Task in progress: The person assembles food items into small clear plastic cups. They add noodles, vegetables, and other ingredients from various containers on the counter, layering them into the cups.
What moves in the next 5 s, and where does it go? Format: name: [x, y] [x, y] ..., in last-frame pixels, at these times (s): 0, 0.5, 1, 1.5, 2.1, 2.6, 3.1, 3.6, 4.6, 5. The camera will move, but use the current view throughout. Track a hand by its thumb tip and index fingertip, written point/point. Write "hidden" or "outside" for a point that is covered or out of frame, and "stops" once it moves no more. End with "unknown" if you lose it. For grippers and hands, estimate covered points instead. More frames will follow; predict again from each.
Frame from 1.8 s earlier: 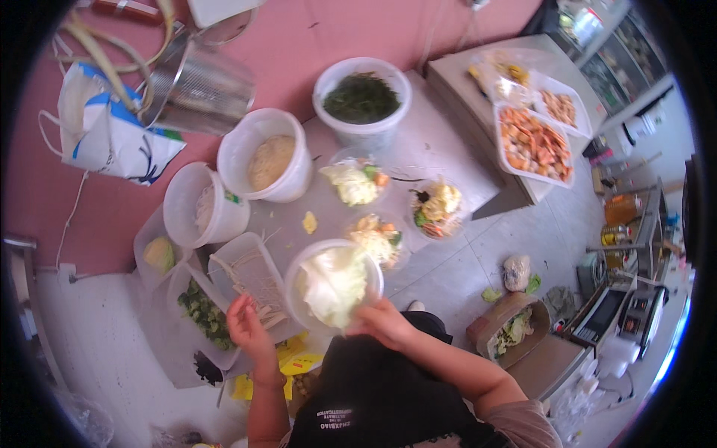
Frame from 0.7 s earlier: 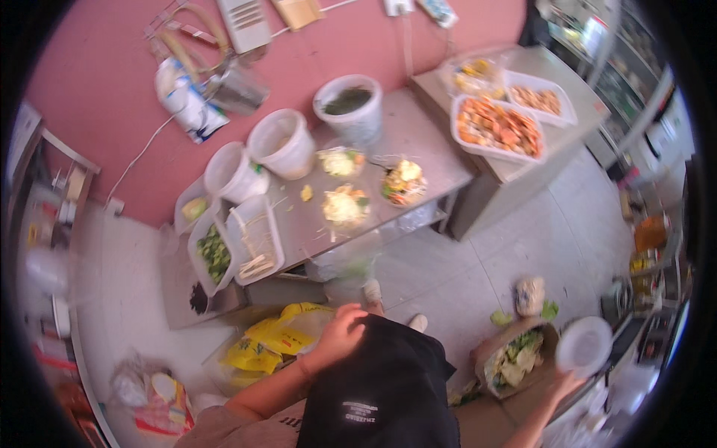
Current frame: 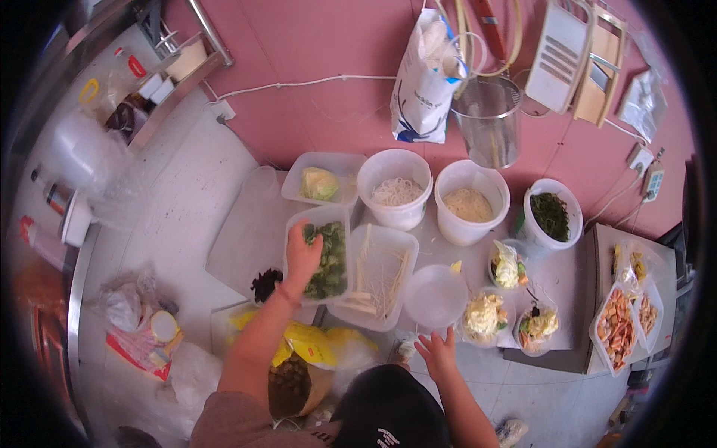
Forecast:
green cabbage chunk: [318, 184] [313, 184] [373, 253] [444, 289] [439, 301] [446, 294] stops
torn green cabbage leaf: hidden hidden hidden hidden hidden [501, 345] [472, 305] [445, 313] [426, 323] [485, 283]
torn green cabbage leaf: hidden hidden hidden hidden hidden [491, 359] [544, 325] [564, 327] [545, 327] [545, 327]
left hand: [321, 239]/[308, 222] [312, 189]/[306, 175] [325, 243]/[343, 231] [410, 293]/[414, 280] [428, 310]/[437, 281] [502, 348]/[499, 334] [463, 273]/[467, 278] [433, 284]/[437, 285] [407, 298]/[413, 298] [470, 269]/[471, 262]
right hand: [434, 336]/[444, 326] [439, 357]/[440, 351] [399, 260]/[415, 233] [472, 291]/[473, 284] [469, 306]/[489, 289] [489, 349]/[496, 337] [534, 336]/[560, 318] [565, 335]/[572, 321] [526, 266]/[526, 250] [549, 264]/[550, 246]

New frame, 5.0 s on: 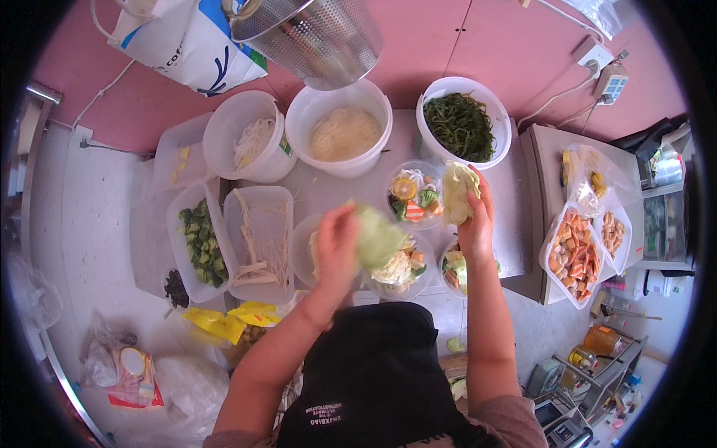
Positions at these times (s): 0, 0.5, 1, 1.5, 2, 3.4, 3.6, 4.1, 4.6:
green cabbage chunk: [318, 253] [318, 253] [318, 253] [318, 253] [334, 253] [187, 182] [181, 187] [162, 146] [200, 154]
torn green cabbage leaf: [376, 236] [407, 188] [411, 193] stops
left hand: [353, 222]/[354, 211] [353, 225]/[352, 215] [334, 277]/[332, 260] [330, 290]/[328, 265] [329, 280]/[324, 256] [163, 215]/[167, 200] [161, 221]/[166, 207] [148, 167]/[155, 158] [172, 172]/[176, 174]
right hand: [469, 194]/[468, 167] [419, 208]/[427, 178] [415, 266]/[413, 238] [466, 256]/[451, 231] [412, 267]/[426, 240] [445, 257]/[459, 240] [519, 278]/[534, 269] [481, 287]/[494, 276] [447, 289]/[449, 282]

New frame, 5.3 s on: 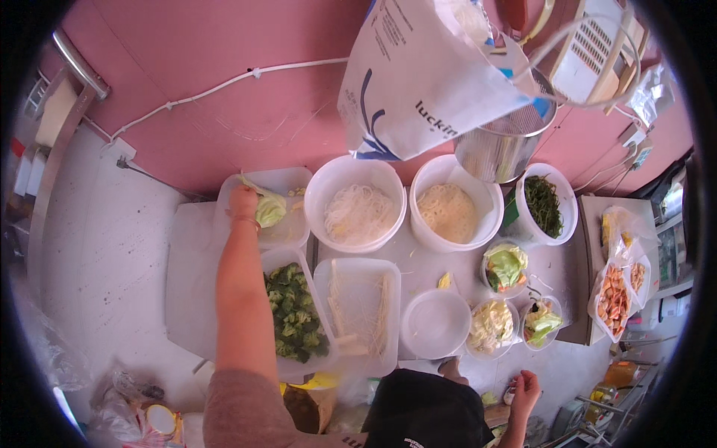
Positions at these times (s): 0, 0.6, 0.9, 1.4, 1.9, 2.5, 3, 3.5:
large green cabbage leaf: hidden [237, 194] [420, 265] [498, 346] [471, 356] [469, 378] [461, 364] [544, 368]
left hand: [256, 181]/[251, 186] [226, 191]/[228, 185] [366, 274]/[370, 231] [487, 344]/[480, 302] [466, 373]/[467, 315] [456, 382]/[452, 374] [452, 370]/[456, 359] [526, 343]/[543, 333]
right hand: [519, 377]/[520, 372] [416, 321]/[417, 299] [405, 304]/[403, 281] [503, 365]/[503, 353] [516, 429]/[529, 422] [479, 370]/[483, 368] [478, 369]/[497, 351] [554, 362]/[549, 366]

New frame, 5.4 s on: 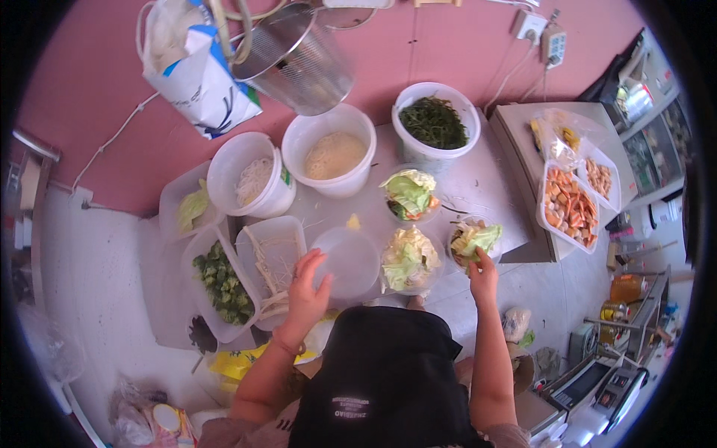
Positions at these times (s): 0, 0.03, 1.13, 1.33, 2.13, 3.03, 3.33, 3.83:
clear cup filled with food: [410, 195] [410, 195] [386, 197] [418, 203] [606, 138] [625, 141] stops
clear cup filled with food: [475, 243] [475, 244] [598, 286] [627, 271] [646, 182] [666, 173] stops
clear cup filled with food: [410, 259] [410, 259] [410, 259] [410, 259] [410, 259] [410, 259] [403, 261] [566, 246]
torn green cabbage leaf: [408, 194] [408, 194] [391, 200] [431, 207] [602, 135] hidden hidden hidden
torn green cabbage leaf: [479, 240] [479, 241] [575, 299] [610, 284] [621, 192] hidden hidden hidden
left hand: [328, 276]/[321, 255] [335, 277]/[329, 256] [345, 218]/[344, 204] [368, 223]/[371, 202] [592, 137]/[586, 131] [446, 297]/[429, 296] [401, 281]/[379, 283] [517, 289]/[500, 262]
right hand: [474, 264]/[480, 249] [475, 264]/[481, 250] [573, 318]/[570, 326] [604, 305]/[600, 309] [619, 207]/[616, 210] [587, 232]/[582, 233] [537, 275]/[530, 276] [555, 262]/[548, 257]

